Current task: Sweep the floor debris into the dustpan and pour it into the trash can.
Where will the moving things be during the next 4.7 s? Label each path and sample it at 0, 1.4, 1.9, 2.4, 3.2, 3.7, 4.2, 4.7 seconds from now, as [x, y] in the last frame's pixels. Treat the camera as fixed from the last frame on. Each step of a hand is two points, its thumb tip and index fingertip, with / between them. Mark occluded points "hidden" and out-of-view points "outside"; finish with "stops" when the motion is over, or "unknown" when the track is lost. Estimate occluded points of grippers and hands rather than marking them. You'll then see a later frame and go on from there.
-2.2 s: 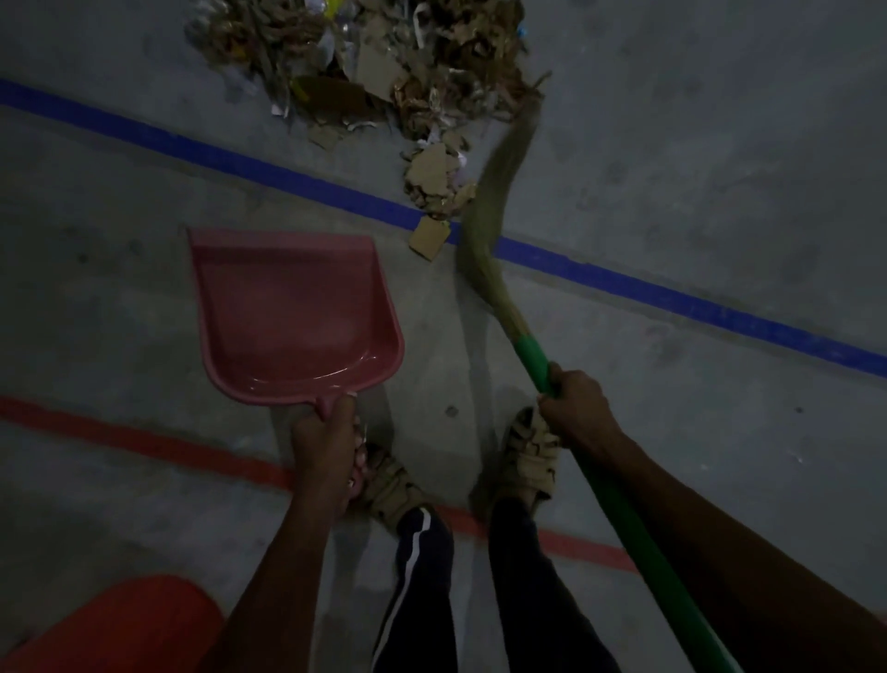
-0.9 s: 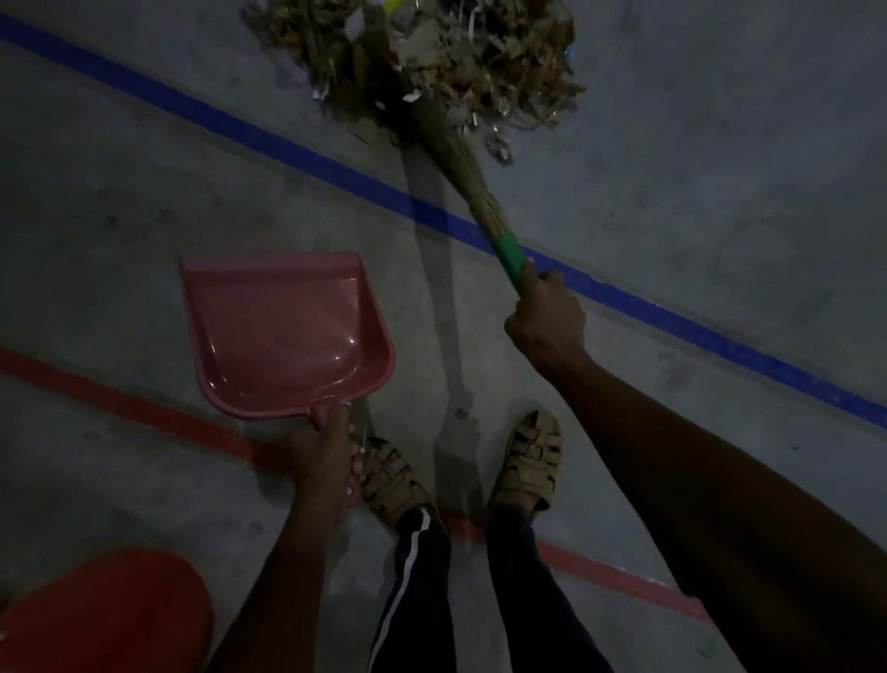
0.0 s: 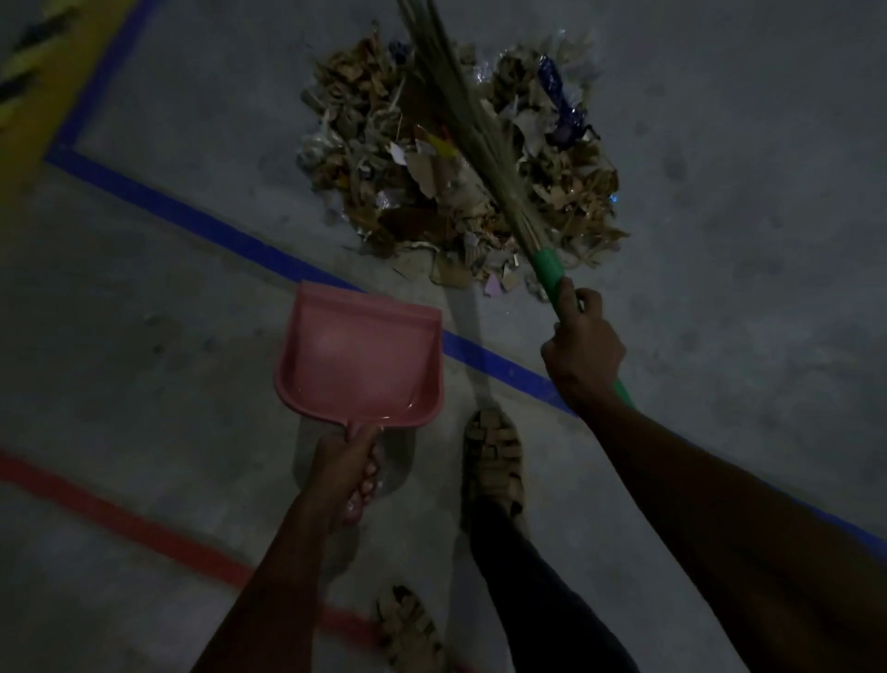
pink plastic dustpan: [362, 361] [394, 282] [407, 267] [412, 265] [296, 127] hidden hidden hidden
grass broom with green handle: [543, 261] [527, 250] [528, 251] [515, 285] [600, 219] hidden hidden hidden
pile of cardboard and wrapper scraps: [460, 160] [460, 162] [464, 166] [462, 176] [475, 139] stops
left hand: [375, 426]/[374, 453] [387, 317]/[380, 330] [402, 300]/[394, 316] [416, 304]/[408, 313] [309, 313]/[283, 354] unknown
right hand: [558, 340]/[570, 281] [548, 306]/[546, 264] [546, 306]/[546, 267] [533, 338]/[532, 301] [687, 383]/[670, 272] unknown

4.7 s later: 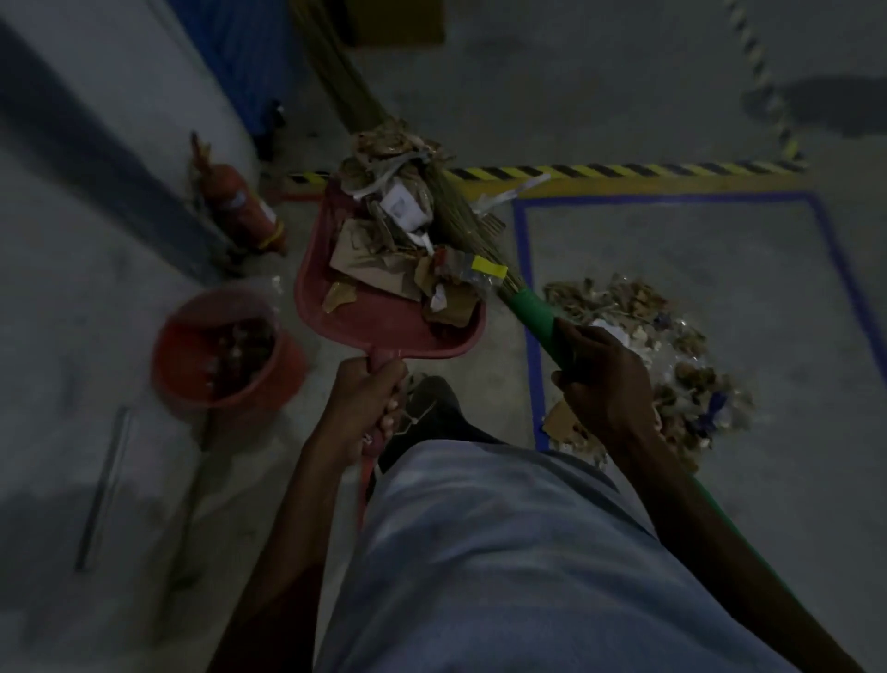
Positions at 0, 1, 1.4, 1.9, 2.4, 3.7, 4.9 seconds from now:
pink plastic dustpan: [391, 289] [27, 322] [76, 339] [112, 351] [115, 355] [149, 346] [460, 209]
grass broom with green handle: [524, 303] [167, 300] [148, 314] [163, 317] [179, 318] [302, 314] [605, 330]
left hand: [401, 368]/[394, 392] [64, 380]/[50, 393] [106, 378]/[93, 388] [137, 366]/[118, 374] [143, 381]/[123, 384] [181, 386]/[168, 393] [464, 281]/[454, 291]
right hand: [559, 381]/[562, 322] [208, 354]/[199, 305] [185, 347]/[177, 317] [193, 352]/[188, 328] [200, 351]/[205, 328] [322, 364]/[336, 334] [606, 374]/[630, 351]

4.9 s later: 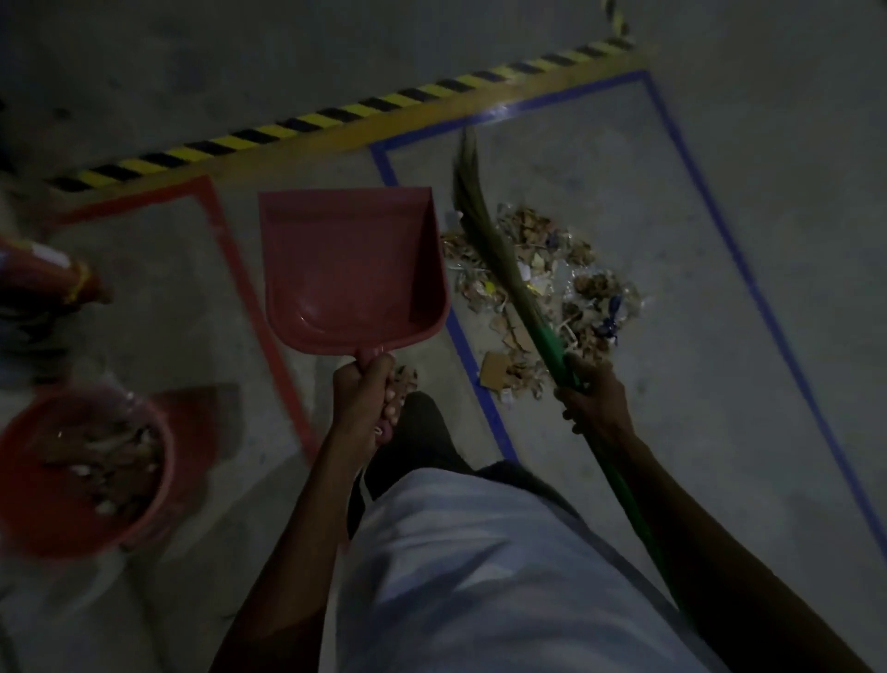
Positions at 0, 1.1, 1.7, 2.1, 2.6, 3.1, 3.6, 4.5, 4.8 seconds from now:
pink plastic dustpan: [355, 273] [445, 274] [480, 284] [473, 303] [473, 340] [478, 363] [481, 396] [491, 357] [494, 334]
grass broom with green handle: [546, 341] [492, 316] [533, 359] [539, 381] [525, 423] [564, 404] [545, 470] [574, 415] [568, 392]
pile of cardboard and wrapper scraps: [547, 291] [547, 291] [559, 297] [567, 301] [575, 313] [576, 328] [576, 351] [585, 322] [586, 313]
left hand: [392, 358]/[388, 382] [454, 318]/[454, 324] [481, 329]/[481, 336] [476, 347]/[474, 356] [476, 383]/[477, 393] [479, 408]/[479, 418] [480, 437]/[478, 450] [487, 396]/[485, 407] [487, 374]/[485, 386]
right hand: [563, 392]/[574, 355] [500, 337]/[502, 324] [531, 383]/[538, 371] [538, 411]/[545, 396] [535, 451]/[530, 435] [562, 437]/[569, 418] [548, 504]/[548, 482] [568, 452]/[578, 431] [557, 423]/[572, 407]

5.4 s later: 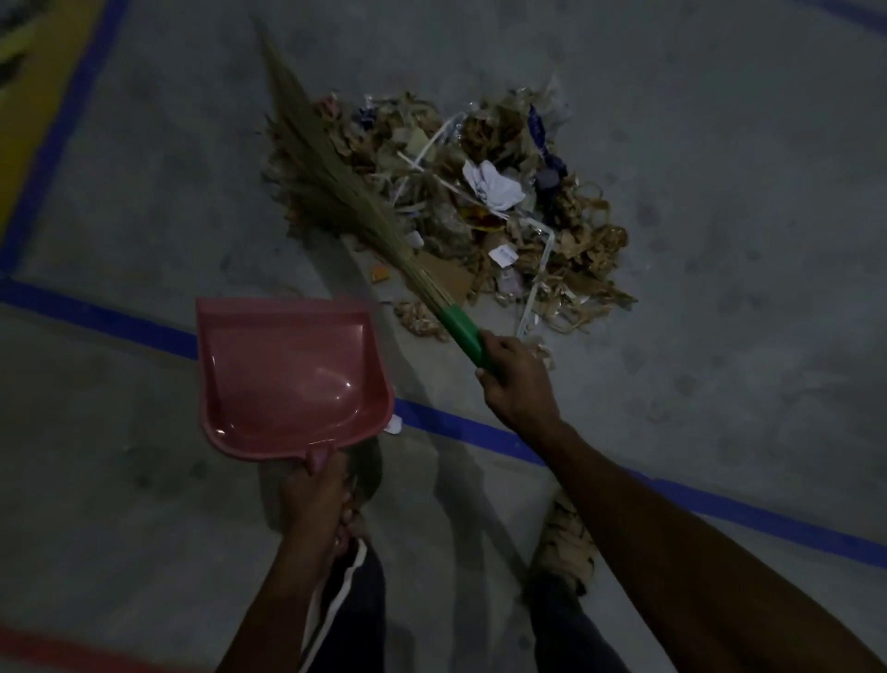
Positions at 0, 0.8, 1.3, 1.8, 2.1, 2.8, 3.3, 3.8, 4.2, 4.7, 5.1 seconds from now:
pink plastic dustpan: [294, 380] [160, 321] [247, 320] [331, 328] [347, 312] [362, 303] [357, 309] [360, 311] [354, 317] [357, 313] [350, 309]
grass broom with green handle: [453, 319] [376, 297] [473, 357] [532, 291] [525, 286] [526, 308] [512, 330] [501, 324] [485, 355] [498, 333] [473, 367]
pile of cardboard and wrapper scraps: [457, 205] [415, 192] [446, 192] [473, 193] [473, 193] [480, 205] [463, 221] [459, 228] [454, 234] stops
left hand: [344, 450]/[343, 470] [192, 408]/[191, 429] [256, 395]/[247, 417] [331, 379]/[318, 399] [344, 363]/[333, 384] [345, 355]/[334, 364] [346, 354]/[336, 363] [348, 362]/[338, 365] [348, 365]/[335, 370] [347, 360]/[339, 365] [352, 355]/[340, 368]
right hand: [480, 372]/[482, 332] [389, 333]/[399, 321] [495, 425]/[501, 378] [534, 374]/[551, 321] [527, 356]/[545, 304] [531, 367]/[539, 319] [525, 387]/[525, 340] [511, 378]/[514, 334] [495, 418]/[496, 366] [503, 391]/[509, 345] [481, 419]/[487, 380]

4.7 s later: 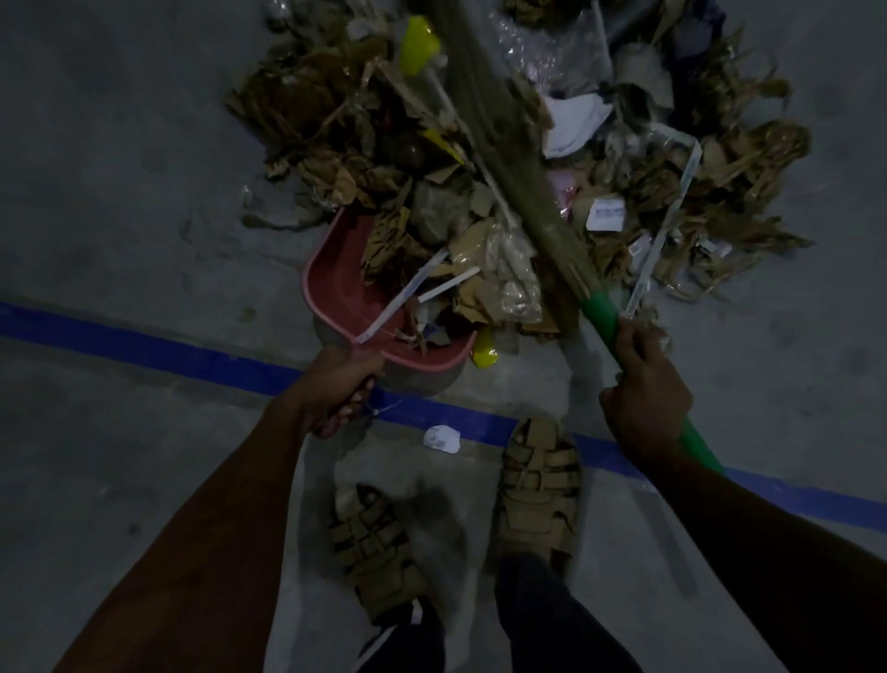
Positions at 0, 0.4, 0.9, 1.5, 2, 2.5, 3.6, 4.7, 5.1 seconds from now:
pink plastic dustpan: [388, 298] [381, 298] [229, 315] hidden hidden hidden hidden hidden hidden
grass broom with green handle: [597, 309] [571, 369] [666, 463] hidden hidden hidden hidden hidden hidden
pile of cardboard and wrapper scraps: [527, 167] [534, 169] [735, 55] stops
left hand: [381, 369]/[370, 381] [389, 369]/[375, 394] [294, 557]/[214, 670] unknown
right hand: [609, 395]/[617, 328] [590, 450]/[594, 388] [752, 665]/[722, 504] unknown

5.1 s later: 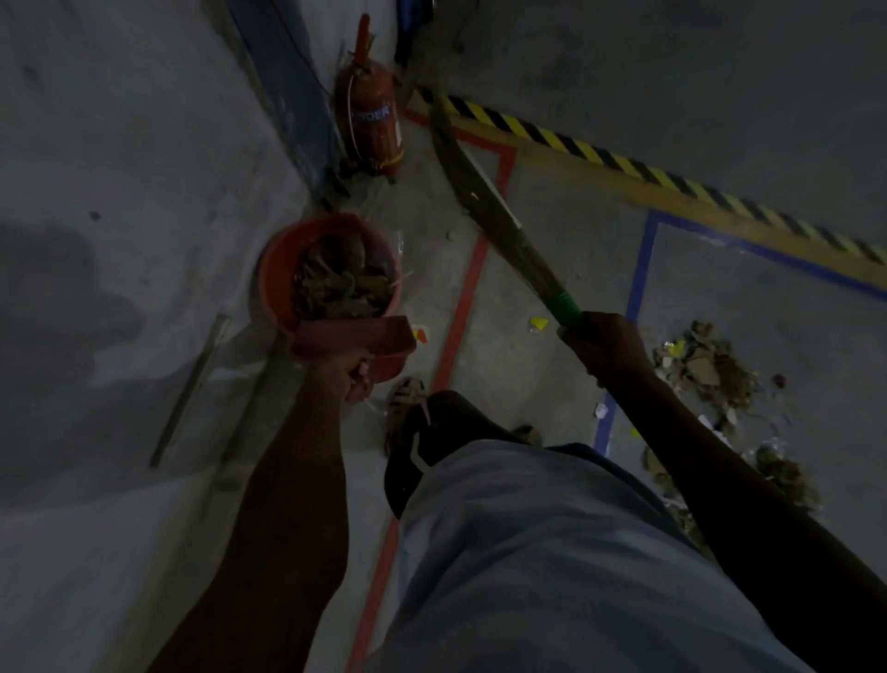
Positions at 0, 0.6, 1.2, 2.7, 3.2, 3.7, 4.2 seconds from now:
pink plastic dustpan: [355, 346] [411, 389] [416, 394] [455, 325] [483, 338] [527, 342] [596, 387]
grass broom with green handle: [561, 307] [548, 369] [484, 385] [530, 336] [609, 419] [594, 425] [660, 420]
pile of cardboard and wrapper scraps: [721, 423] [721, 423] [721, 423] [721, 423] [721, 423] [721, 423] [736, 440]
left hand: [370, 365]/[360, 366] [451, 413]/[447, 428] [448, 417]/[444, 427] [461, 357]/[457, 364] [479, 369]/[477, 377] [512, 374]/[507, 377] [576, 413]/[571, 418]
right hand: [564, 328]/[570, 331] [554, 383]/[558, 371] [494, 396]/[493, 378] [534, 345]/[535, 338] [606, 437]/[614, 433] [592, 435]/[596, 434] [655, 429]/[658, 427]

